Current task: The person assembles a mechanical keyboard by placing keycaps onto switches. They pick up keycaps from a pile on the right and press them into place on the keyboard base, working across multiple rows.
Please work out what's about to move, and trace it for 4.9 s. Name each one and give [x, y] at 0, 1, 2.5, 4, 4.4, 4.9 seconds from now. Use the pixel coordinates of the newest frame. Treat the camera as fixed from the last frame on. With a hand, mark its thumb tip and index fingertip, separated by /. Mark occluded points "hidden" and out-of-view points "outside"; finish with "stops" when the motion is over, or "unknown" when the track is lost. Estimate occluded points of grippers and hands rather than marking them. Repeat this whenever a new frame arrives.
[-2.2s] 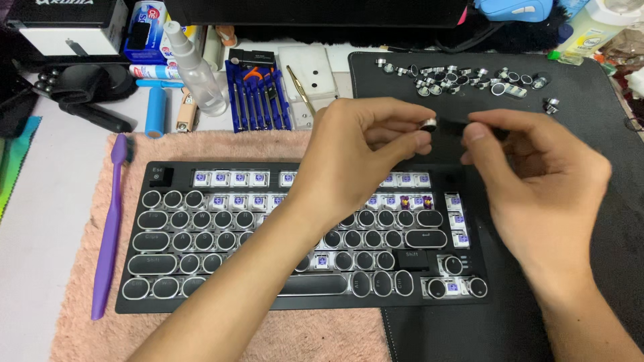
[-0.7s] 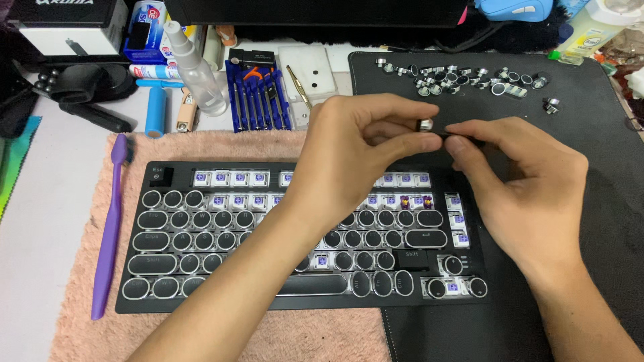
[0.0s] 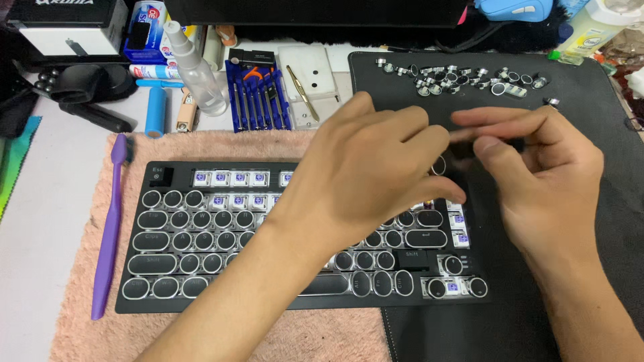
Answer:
small black brush: [467, 150] hidden [555, 188] [500, 138] [504, 138] [510, 133]
round chrome-rimmed keycap: [439, 165] [420, 153] [217, 201] stops
left hand: [463, 195]/[420, 161] [426, 161]/[432, 155] [220, 211]/[207, 198] [409, 97]/[411, 83] [414, 106]/[415, 81] [416, 104]/[416, 92]
right hand: [482, 138]/[491, 147] [452, 148]/[442, 148] [604, 79]/[563, 99] [483, 149]/[484, 117] [504, 127]/[509, 116] [511, 119]/[517, 112]

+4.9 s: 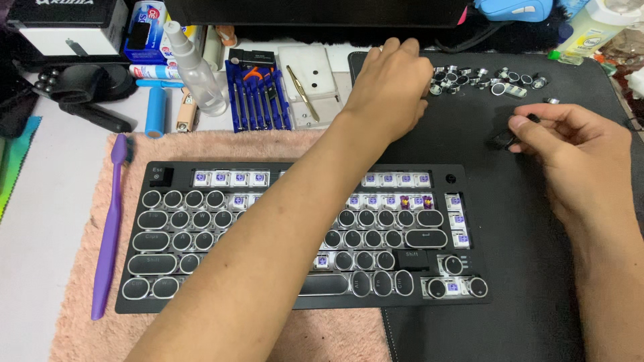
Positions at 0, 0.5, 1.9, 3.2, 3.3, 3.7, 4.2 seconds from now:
small black brush: [511, 134] [501, 127] [487, 115] [471, 123] [495, 104] [489, 109] [483, 113]
round chrome-rimmed keycap: hidden hidden [443, 126] [437, 130] [450, 155] [479, 226] [476, 246]
round chrome-rimmed keycap: hidden [415, 103] hidden hidden hidden [384, 110] [384, 110]
left hand: [417, 104]/[417, 92] [368, 94]/[399, 96] [434, 123]/[439, 126] [463, 148]/[446, 129] [475, 177]/[475, 150] [463, 243]/[536, 202] [457, 251]/[514, 243]
right hand: [512, 119]/[517, 112] [505, 119]/[516, 111] [503, 117]/[517, 106] [481, 123]/[490, 115] [510, 106]/[522, 98] [500, 111]/[507, 104] [491, 114]/[499, 109]

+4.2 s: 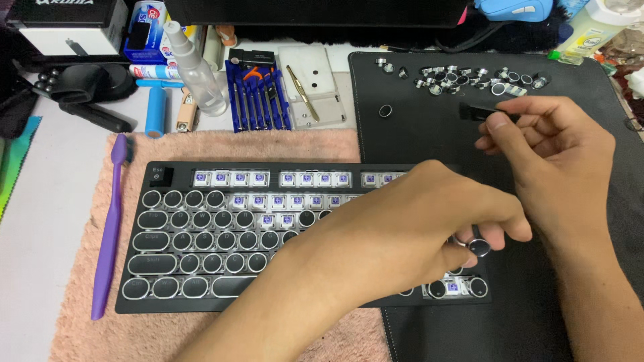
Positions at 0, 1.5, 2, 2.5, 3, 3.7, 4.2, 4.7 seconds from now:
small black brush: [485, 114] [481, 117] [478, 118] stops
round chrome-rimmed keycap: [478, 247] [458, 291] hidden hidden hidden hidden hidden [458, 290]
left hand: [459, 253]/[517, 244] [431, 290]/[478, 290] [429, 288]/[441, 286] [428, 274]/[442, 296] [421, 278]/[452, 291] [451, 278]/[461, 298] [482, 290]/[481, 310] [460, 265]/[471, 251]
right hand: [493, 115]/[500, 110] [489, 119]/[496, 112] [486, 121]/[491, 114] stops

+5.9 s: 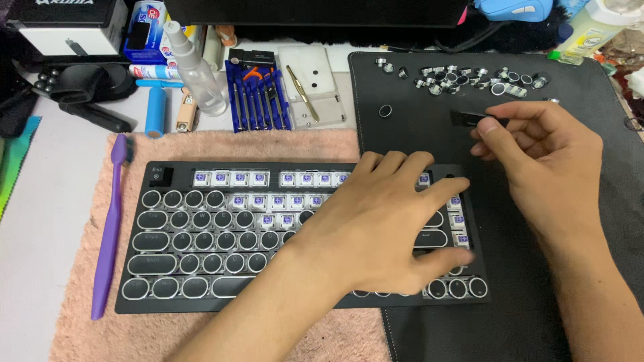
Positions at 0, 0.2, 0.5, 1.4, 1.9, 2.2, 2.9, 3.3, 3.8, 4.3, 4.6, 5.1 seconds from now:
small black brush: [476, 119] [476, 119] [480, 118] [529, 109] [438, 93] [473, 91] [533, 88] [537, 94] [492, 125] [488, 138] [485, 133] [432, 123]
round chrome-rimmed keycap: [498, 88] [498, 88] [498, 88] [498, 88] [498, 88] [498, 88] [498, 88] [497, 89] [413, 115] [414, 131] [410, 128] [393, 122]
left hand: [467, 260]/[466, 182] [489, 274]/[472, 179] [503, 287]/[469, 178] [401, 165]/[399, 171] [365, 142]/[347, 169] [365, 141]/[346, 171] [366, 141]/[348, 173] [367, 142]/[370, 142] [407, 134]/[413, 102] [402, 140]/[415, 125] [403, 136]/[406, 132] [389, 128]/[386, 127]
right hand: [483, 123]/[490, 116] [485, 122]/[490, 115] [489, 120]/[494, 114] [535, 120]/[558, 114] [419, 96]/[411, 84] [516, 87]/[513, 55] [506, 95]/[511, 83] [499, 92]/[507, 89] [427, 123]/[425, 118] [424, 133]/[423, 134] [427, 131]/[428, 117] [444, 127]/[424, 101]

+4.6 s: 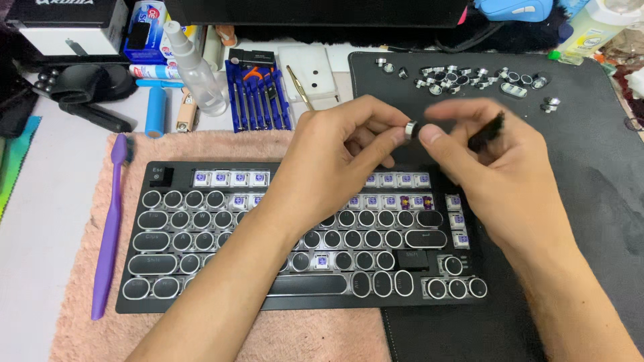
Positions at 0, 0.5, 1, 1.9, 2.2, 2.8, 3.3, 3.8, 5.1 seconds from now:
small black brush: [486, 134] [433, 124] [413, 132] [415, 134] [417, 133] [463, 129] [465, 161] [458, 157] [440, 189]
round chrome-rimmed keycap: [412, 130] [394, 123] [394, 129] [388, 128] [393, 130] [390, 139] [397, 152] [400, 157] [393, 198]
left hand: [404, 137]/[407, 132] [390, 128]/[387, 128] [387, 136]/[394, 135] [404, 144]/[393, 116] [404, 148]/[395, 109] [395, 153]/[406, 107] [425, 174]/[416, 124] [433, 188]/[426, 122] [379, 94]/[379, 115]
right hand: [428, 132]/[429, 117] [445, 128]/[424, 101] [422, 135]/[417, 123] [418, 141]/[415, 126] [423, 136]/[420, 124] [446, 130]/[454, 116] [466, 134]/[439, 133] [412, 155]/[406, 151] [395, 194]/[408, 214]

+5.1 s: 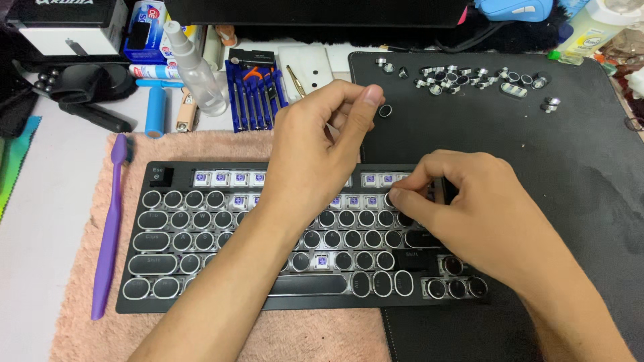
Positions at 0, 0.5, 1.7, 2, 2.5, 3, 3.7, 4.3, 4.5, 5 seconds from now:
small black brush: [440, 189] [569, 158] hidden hidden [477, 159] [486, 169] [491, 123] [427, 148] [433, 136] [443, 147]
oblong chrome-rimmed keycap: [513, 89] [513, 89] [473, 114] [415, 141] [409, 194] [426, 158] [386, 126] [405, 135] [403, 142] [398, 143]
left hand: [379, 94]/[379, 115] [386, 108]/[384, 132] [415, 169]/[422, 94] [430, 167]/[422, 122] [398, 147]/[405, 142] [396, 175]/[434, 139] [390, 148]/[395, 108] [408, 161]/[411, 121] [410, 170]/[413, 126] [410, 171]/[406, 131]
right hand: [395, 194]/[407, 214] [583, 85]/[555, 97] [486, 122]/[480, 128] [430, 141]/[421, 160] [435, 153]/[417, 153] [435, 161]/[430, 149] [471, 136]/[494, 76] [428, 150]/[422, 137] [433, 137]/[427, 126] [433, 145]/[422, 134]

